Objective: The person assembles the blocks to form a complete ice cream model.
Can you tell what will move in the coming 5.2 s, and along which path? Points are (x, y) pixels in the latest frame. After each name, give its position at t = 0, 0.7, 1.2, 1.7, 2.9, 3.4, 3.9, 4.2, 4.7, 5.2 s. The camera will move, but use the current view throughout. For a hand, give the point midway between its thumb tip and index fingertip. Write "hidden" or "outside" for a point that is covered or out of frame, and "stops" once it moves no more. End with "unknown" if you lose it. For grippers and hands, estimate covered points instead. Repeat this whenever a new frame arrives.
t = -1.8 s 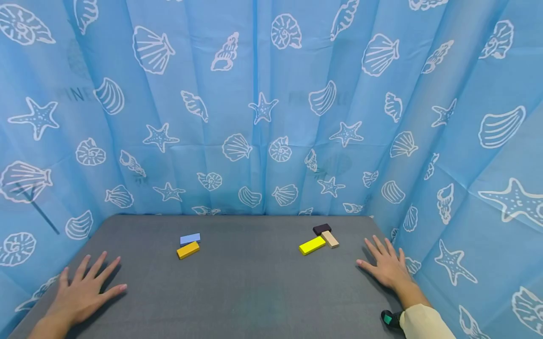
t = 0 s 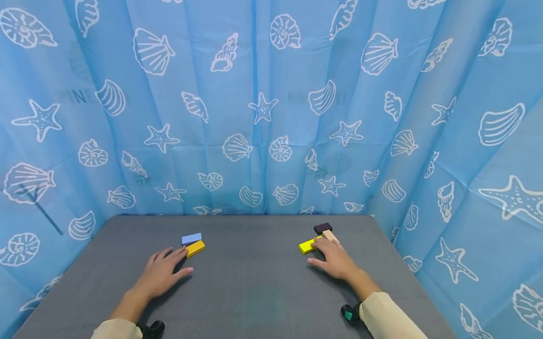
yellow block: (311, 245) (293, 251) (283, 255) (274, 260) (264, 268) (262, 271) stops
orange block: (194, 249) (218, 250) hidden hidden (253, 251) (259, 251) stops
left hand: (196, 260) (220, 263) unknown
right hand: (315, 253) (297, 263) (286, 268) (278, 270) (272, 275) (268, 278) (265, 279) (266, 279) (266, 279) (284, 262)

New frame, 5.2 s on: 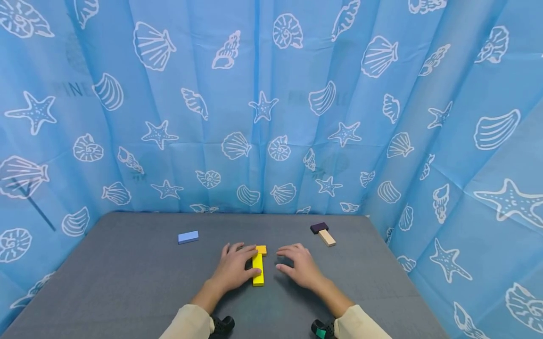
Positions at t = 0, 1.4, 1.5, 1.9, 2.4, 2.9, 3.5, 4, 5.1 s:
beige wooden block: (327, 238) (324, 235) (324, 235) (316, 235) (300, 233) (287, 233) (269, 235) (258, 239) (257, 242)
right hand: (282, 261) (327, 242) (327, 243) (318, 245) (303, 244) (290, 243) (274, 246) (266, 250) (270, 248)

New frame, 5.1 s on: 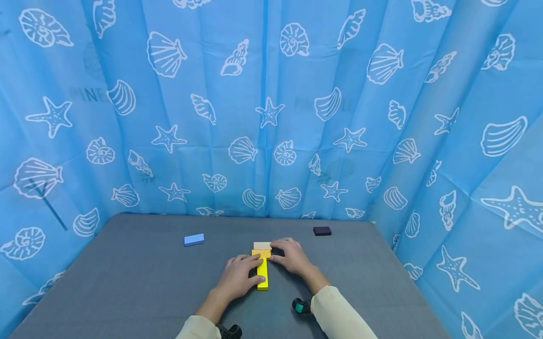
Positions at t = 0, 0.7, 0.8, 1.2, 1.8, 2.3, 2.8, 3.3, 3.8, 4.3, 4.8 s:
dark purple block: (322, 231) (322, 231) (322, 231) (322, 231) (322, 231) (322, 231) (322, 231) (319, 230) (306, 230) (293, 231) (280, 233)
right hand: (275, 251) (274, 252) (274, 252) (274, 251) (283, 250) (304, 243) (322, 236) (325, 237) (312, 238) (299, 238) (286, 240)

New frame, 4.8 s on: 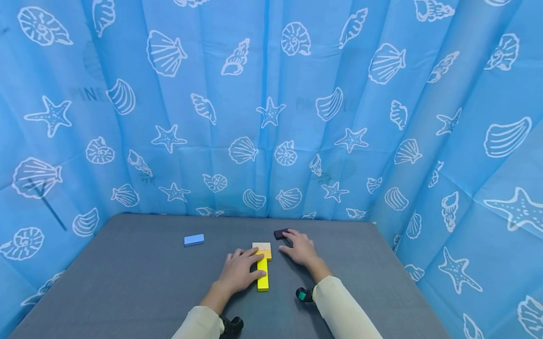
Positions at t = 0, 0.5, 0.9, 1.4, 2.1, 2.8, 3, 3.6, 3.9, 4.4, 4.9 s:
dark purple block: (281, 234) (271, 236) (266, 237) (261, 238) stops
left hand: (270, 265) (270, 265) (270, 265) (270, 264) (270, 265) (270, 264) (270, 263) (263, 260) (249, 257) (224, 249) (205, 250)
right hand: (287, 240) (277, 243) (274, 245) (271, 246) (271, 246) (266, 253) stops

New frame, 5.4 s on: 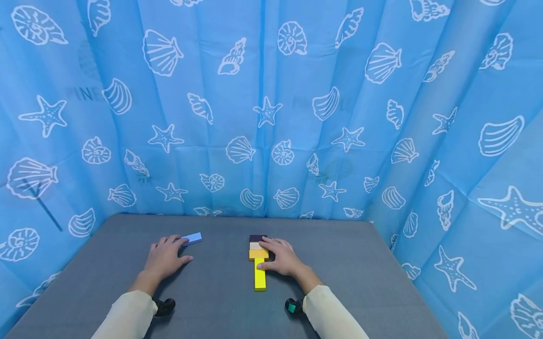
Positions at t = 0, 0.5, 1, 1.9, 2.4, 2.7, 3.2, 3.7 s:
light blue block: (193, 238) (198, 234) (213, 231) (242, 232) (249, 231) (254, 231) (258, 231) hidden
left hand: (195, 249) (203, 246) (219, 242) (248, 242) (255, 243) (259, 242) (261, 243) unknown

